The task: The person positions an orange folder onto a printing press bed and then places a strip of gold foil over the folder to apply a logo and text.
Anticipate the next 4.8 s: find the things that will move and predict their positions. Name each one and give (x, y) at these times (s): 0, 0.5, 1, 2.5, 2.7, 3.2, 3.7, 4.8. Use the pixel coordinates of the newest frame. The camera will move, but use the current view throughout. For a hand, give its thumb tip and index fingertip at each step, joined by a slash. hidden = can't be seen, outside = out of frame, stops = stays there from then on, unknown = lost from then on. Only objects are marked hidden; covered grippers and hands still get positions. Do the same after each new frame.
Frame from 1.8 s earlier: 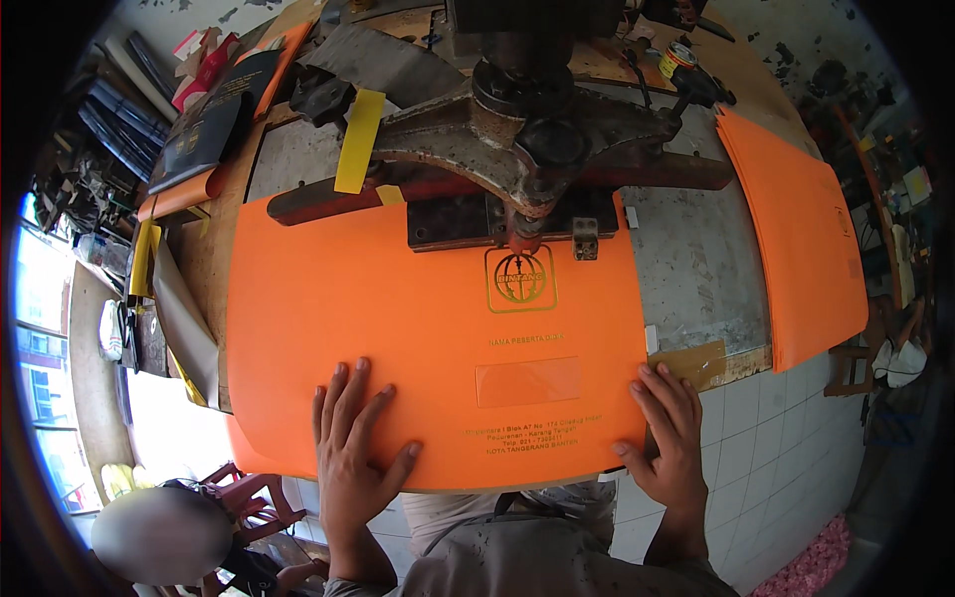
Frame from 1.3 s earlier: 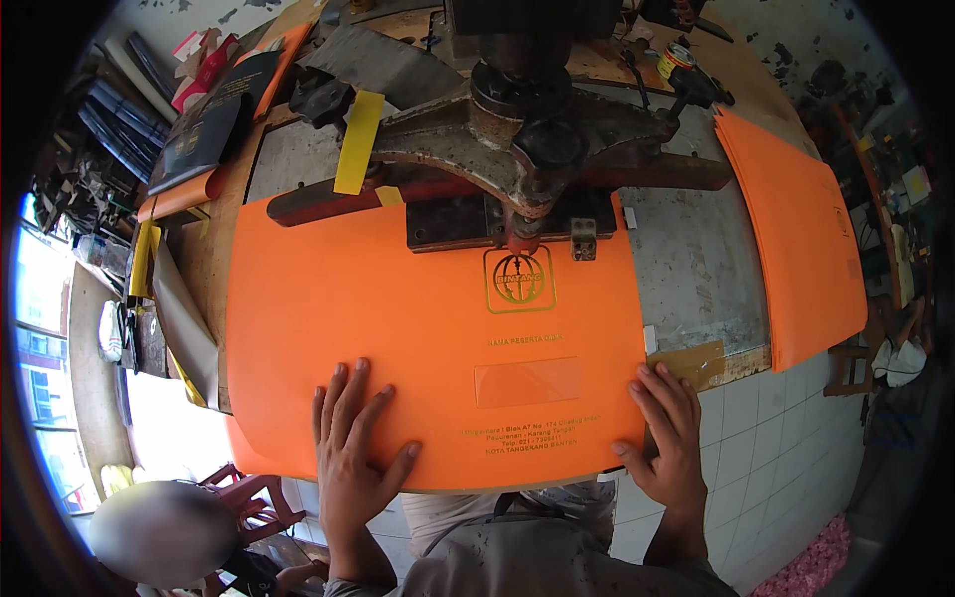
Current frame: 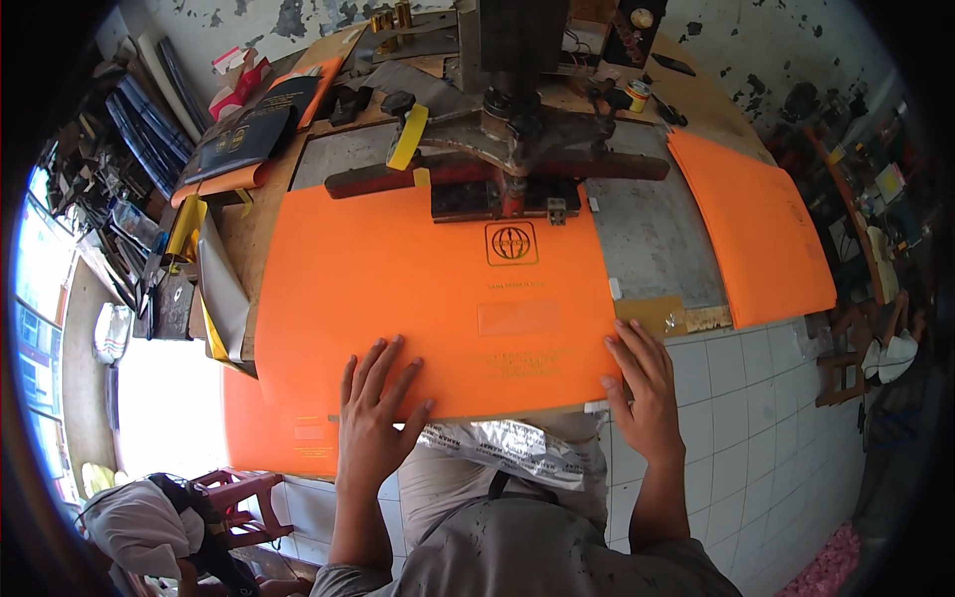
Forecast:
gold foil strip: (485, 448) (485, 448) (425, 436) (486, 323) (483, 307) (478, 243) (469, 231) (469, 224)
left hand: (426, 401)/(415, 361) (334, 434)/(329, 421) (309, 394)/(307, 395) (295, 274)/(278, 241) (290, 259)/(283, 231) (309, 247)/(297, 222) (315, 238)/(298, 208) (312, 239)/(294, 213)
right hand: (606, 381)/(612, 340) (611, 430)/(613, 430) (492, 480)/(482, 457) (766, 371)/(767, 364) (764, 340)/(765, 338) (740, 225)/(743, 220) (727, 196)/(731, 194) (720, 185)/(722, 180)

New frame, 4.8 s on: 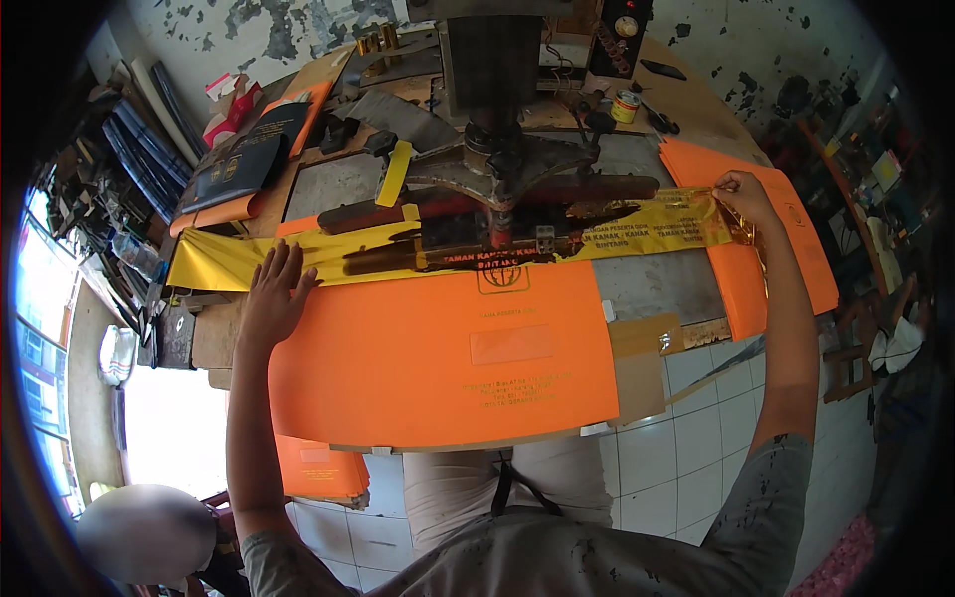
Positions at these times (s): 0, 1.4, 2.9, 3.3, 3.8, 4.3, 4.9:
gold foil strip: (463, 251) (479, 231) (412, 427) (396, 399) (382, 417) (403, 405) (411, 399)
left hand: (310, 271)/(291, 245) (471, 417)/(481, 407) (525, 483)/(529, 412) (508, 476)/(523, 425) (483, 501)/(509, 450) (494, 491)/(519, 471) (502, 483)/(521, 464)
right hand: (714, 195)/(717, 190) (653, 278)/(655, 248) (670, 538)/(679, 491) (638, 531)/(636, 496) (570, 495)/(547, 459) (633, 468)/(638, 453) (637, 458)/(642, 448)

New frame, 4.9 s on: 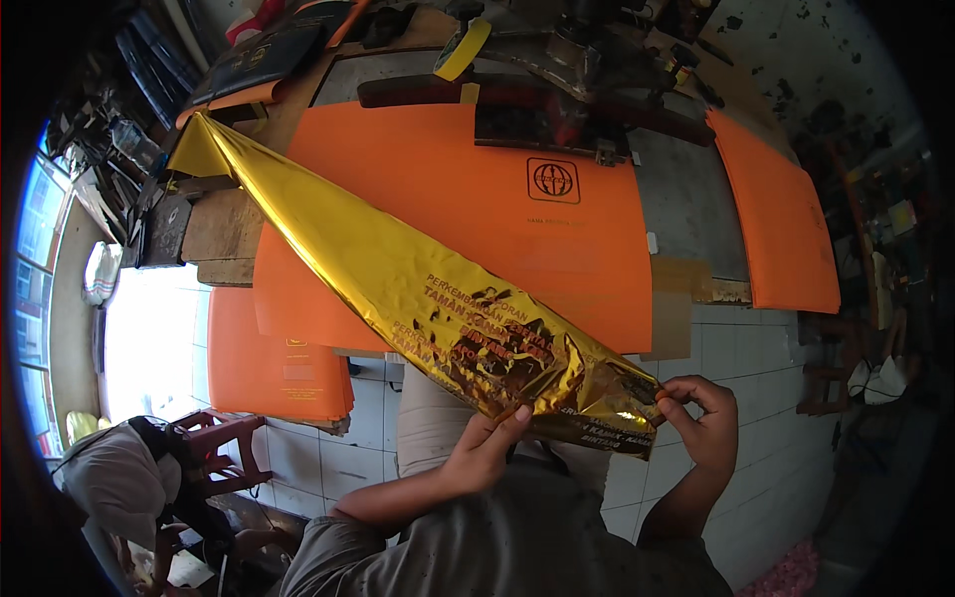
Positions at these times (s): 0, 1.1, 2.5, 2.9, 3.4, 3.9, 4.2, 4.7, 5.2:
orange folder with gold logo: (466, 221) (466, 221) (457, 220) (454, 218) (452, 203) (458, 314) (455, 284) (454, 274) (449, 276)
gold foil strip: (433, 303) (389, 420) (572, 398) stops
left hand: (516, 413)/(536, 395) (220, 426)/(227, 389) (254, 316)/(244, 291) (224, 290)/(226, 264) (184, 287)/(189, 247) (171, 381)/(172, 355) (427, 344)/(412, 287) (510, 347)/(511, 291) (510, 349)/(512, 294)
right hand: (659, 402)/(664, 393) (622, 383)/(630, 358) (583, 361)/(600, 321) (572, 365)/(590, 320) (627, 323)/(620, 298) (592, 475)/(584, 449) (567, 354)/(578, 301) (544, 340)/(550, 270) (552, 305)/(585, 238)

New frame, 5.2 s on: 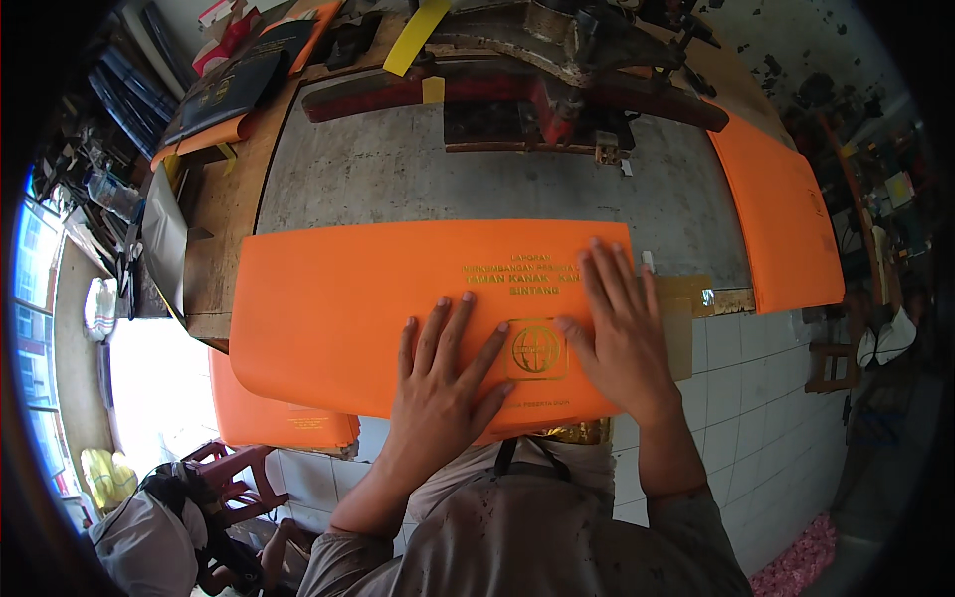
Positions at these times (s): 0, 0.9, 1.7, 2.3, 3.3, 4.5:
orange folder with gold logo: (437, 313) (437, 319) (449, 321) (475, 321) (731, 367) (784, 216)
left hand: (506, 385)/(503, 329) (507, 384)/(477, 333) (497, 378)/(430, 294) (375, 363)/(364, 320) (498, 430)/(490, 345) (493, 374)/(489, 328)
right hand: (546, 337)/(577, 263) (492, 343)/(503, 276) (465, 354)/(456, 289) (610, 369)/(650, 322) (849, 280)/(845, 277) (775, 226)/(786, 210)

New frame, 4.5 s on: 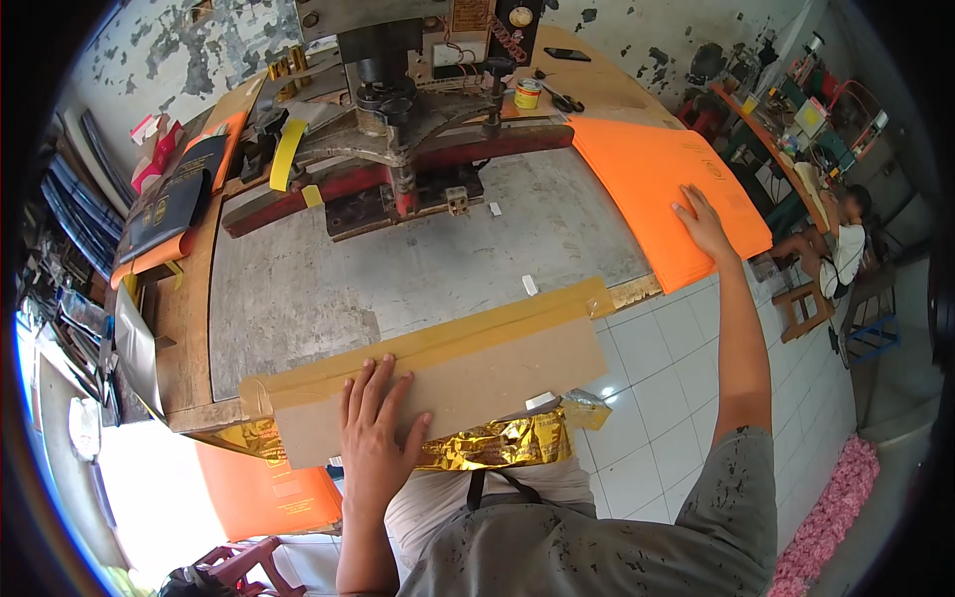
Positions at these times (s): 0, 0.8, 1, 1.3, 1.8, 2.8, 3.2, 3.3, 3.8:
left hand: (422, 416)/(406, 377) (445, 432)/(409, 376) (449, 430)/(410, 372) (449, 431)/(416, 377) (272, 436)/(255, 399) (288, 437)/(263, 390) (282, 421)/(264, 375) (280, 414)/(266, 368) (299, 479)/(280, 479)
right hand: (675, 206)/(685, 187) (654, 192)/(666, 173) (657, 190)/(667, 174) (662, 199)/(667, 186) (618, 335)/(605, 302) (591, 338)/(601, 297) (589, 323)/(594, 278) (583, 320)/(587, 274) (588, 337)/(597, 297)

